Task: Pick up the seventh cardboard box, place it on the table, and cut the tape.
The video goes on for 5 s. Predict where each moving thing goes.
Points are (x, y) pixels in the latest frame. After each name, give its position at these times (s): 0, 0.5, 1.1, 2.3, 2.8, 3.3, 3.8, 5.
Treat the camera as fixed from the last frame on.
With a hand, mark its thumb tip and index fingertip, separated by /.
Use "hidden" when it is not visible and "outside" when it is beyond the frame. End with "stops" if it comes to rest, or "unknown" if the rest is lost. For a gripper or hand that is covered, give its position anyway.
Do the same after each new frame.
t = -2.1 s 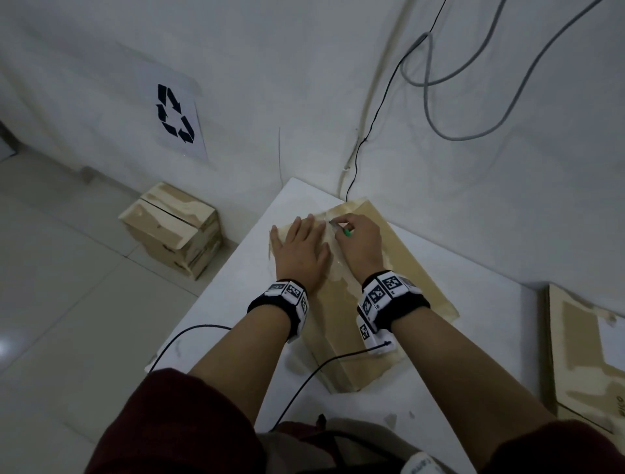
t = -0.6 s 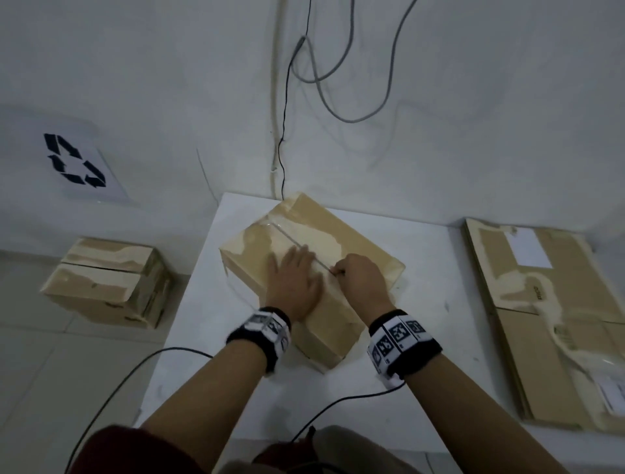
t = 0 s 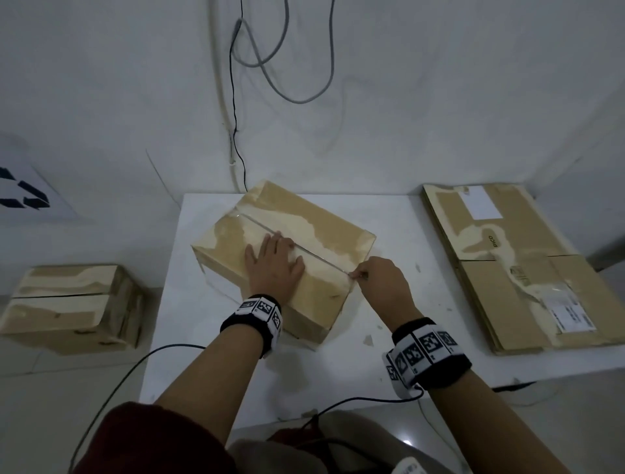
green utility knife: (359, 275) (369, 275) (382, 279) (374, 284) (371, 283) (381, 279) (366, 275) (368, 292)
left hand: (298, 259)/(291, 248) (346, 285)/(338, 270) (345, 271)/(339, 271) stops
right hand: (365, 274)/(351, 276) (361, 275)/(353, 274) (376, 278)/(368, 273) (361, 278)/(359, 279) (361, 278)/(360, 281) (374, 277)/(366, 273) (364, 278)/(356, 277) (360, 287)/(359, 288)

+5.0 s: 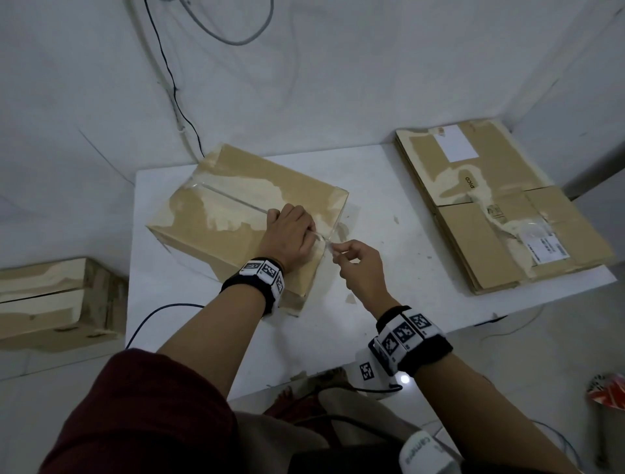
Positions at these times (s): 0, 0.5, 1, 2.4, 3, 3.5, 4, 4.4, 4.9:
brown cardboard box: (248, 223) (250, 223) (250, 223) (243, 220) (245, 217) (247, 221) (259, 219) (267, 226) (270, 225)
green utility knife: (342, 252) (345, 268) (346, 275) (340, 245) (365, 210) (348, 222) (345, 225) (339, 235) (330, 239)
left hand: (311, 232)/(310, 235) (327, 265)/(315, 234) (328, 266)/(320, 243) (321, 239)/(309, 229) (320, 240)/(309, 228) (328, 243)/(316, 232) (318, 242)/(316, 226) (320, 251)/(313, 234) (324, 251)/(312, 235)
right hand: (333, 247)/(332, 249) (340, 267)/(338, 264) (334, 271)/(332, 271) (335, 246)/(329, 245) (360, 207)/(365, 213) (352, 217)/(353, 228) (346, 218)/(345, 228) (338, 231)/(339, 240) (338, 236)/(334, 242)

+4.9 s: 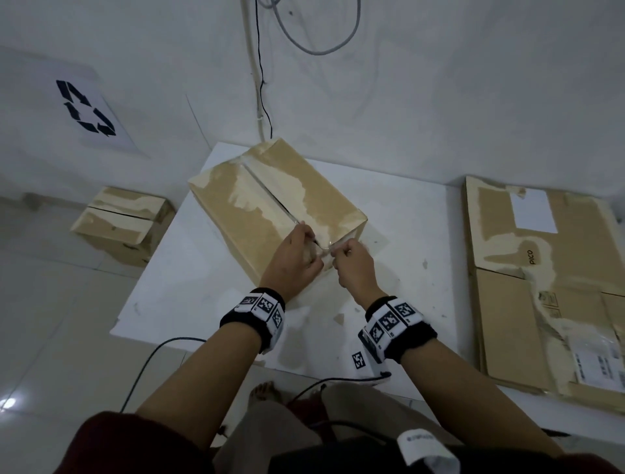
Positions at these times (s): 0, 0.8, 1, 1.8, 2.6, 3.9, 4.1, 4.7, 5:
brown cardboard box: (278, 215) (282, 216) (282, 218) (292, 229) (275, 225) (266, 232) (267, 231) (274, 226) (272, 226)
green utility knife: (333, 250) (326, 261) (369, 246) (321, 229) (371, 230) (347, 210) (345, 209) (364, 218) (367, 223)
left hand: (319, 258)/(313, 238) (317, 253)/(312, 243) (316, 259)/(312, 245) (229, 257)/(235, 255) (301, 236)/(284, 213) (332, 272)/(316, 225) (333, 272)/(317, 226) (337, 266)/(330, 222) (335, 261)/(329, 220)
right hand: (341, 250)/(336, 255) (329, 261)/(330, 269) (365, 240)/(369, 260) (308, 251)/(327, 244) (329, 254)/(359, 251) (339, 217)/(332, 218) (338, 215)/(333, 220) (358, 222)/(356, 223) (360, 231)/(358, 230)

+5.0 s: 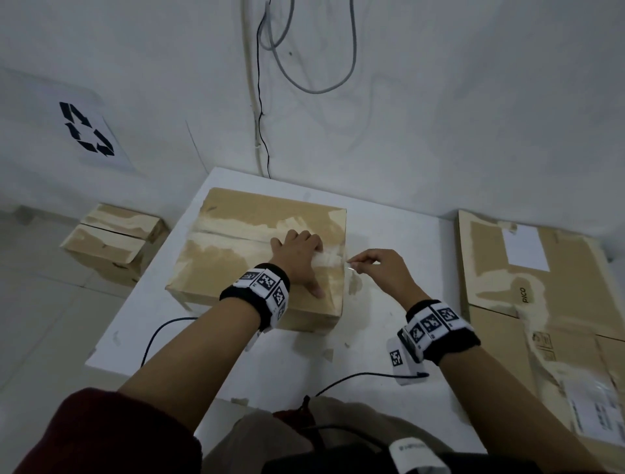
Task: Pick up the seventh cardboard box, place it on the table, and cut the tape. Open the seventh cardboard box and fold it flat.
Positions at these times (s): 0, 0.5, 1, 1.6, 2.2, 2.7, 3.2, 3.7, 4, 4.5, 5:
brown cardboard box: (262, 258) (264, 259) (265, 256) (268, 258) (264, 257) (264, 257) (265, 256) (276, 243) (274, 264) (278, 249) (271, 257)
green utility knife: (357, 262) (370, 272) (369, 263) (373, 246) (362, 221) (355, 228) (375, 294) (389, 308) stops
left hand: (325, 297)/(320, 253) (323, 291)/(325, 245) (330, 280)/(313, 294) (330, 262)/(321, 265) (316, 220)/(307, 223) (323, 224)/(310, 218) (298, 178)/(299, 182) (270, 192)/(246, 158) (274, 205)/(248, 177) (228, 158)/(231, 160) (187, 248)/(156, 220)
right hand: (351, 265)/(349, 265) (378, 278)/(371, 278) (369, 257)/(366, 264) (377, 242)/(373, 247) (361, 218)/(356, 216) (355, 227)/(351, 227) (373, 291)/(381, 304) (327, 198)/(344, 181) (282, 214)/(324, 186) (362, 179)/(352, 190) (348, 258)/(358, 238)

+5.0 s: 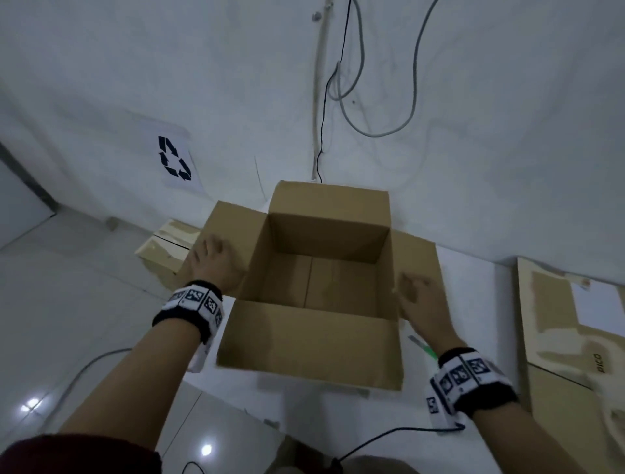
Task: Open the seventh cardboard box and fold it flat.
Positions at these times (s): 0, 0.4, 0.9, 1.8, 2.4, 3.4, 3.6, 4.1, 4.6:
brown cardboard box: (317, 283) (317, 286) (316, 277) (302, 275) (321, 281) (315, 276) (315, 271) (321, 264) (307, 301)
left hand: (245, 266)/(222, 239) (247, 290)/(251, 279) (243, 265)/(240, 264) (217, 228)/(233, 234) (354, 283)/(302, 224) (325, 237)/(297, 220) (325, 229)/(304, 213) (308, 251)/(298, 227) (273, 285)/(242, 270)
right hand: (394, 293)/(405, 275) (367, 304)/(392, 268) (339, 350)/(372, 352) (347, 276)/(357, 280) (358, 285)/(362, 287) (340, 265)/(356, 266) (339, 247)/(371, 237) (324, 254)/(361, 231) (348, 299)/(374, 292)

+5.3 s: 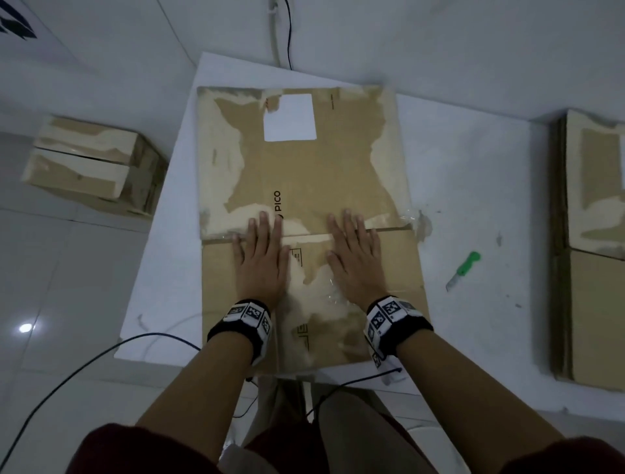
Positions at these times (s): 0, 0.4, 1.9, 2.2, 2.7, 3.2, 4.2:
brown cardboard box: (308, 233) (310, 235) (308, 235) (308, 239) (311, 239) (317, 265) outside
left hand: (285, 248)/(276, 220) (293, 313)/(278, 279) (273, 168)/(255, 145) (251, 221)/(228, 196) (245, 235)/(198, 233) (221, 256)/(214, 238) (609, 233)/(589, 207)
right hand: (332, 249)/(336, 217) (337, 318)/(343, 283) (345, 169)/(354, 143) (372, 215)/(382, 188) (387, 227)/(415, 222) (412, 235)/(419, 223) outside

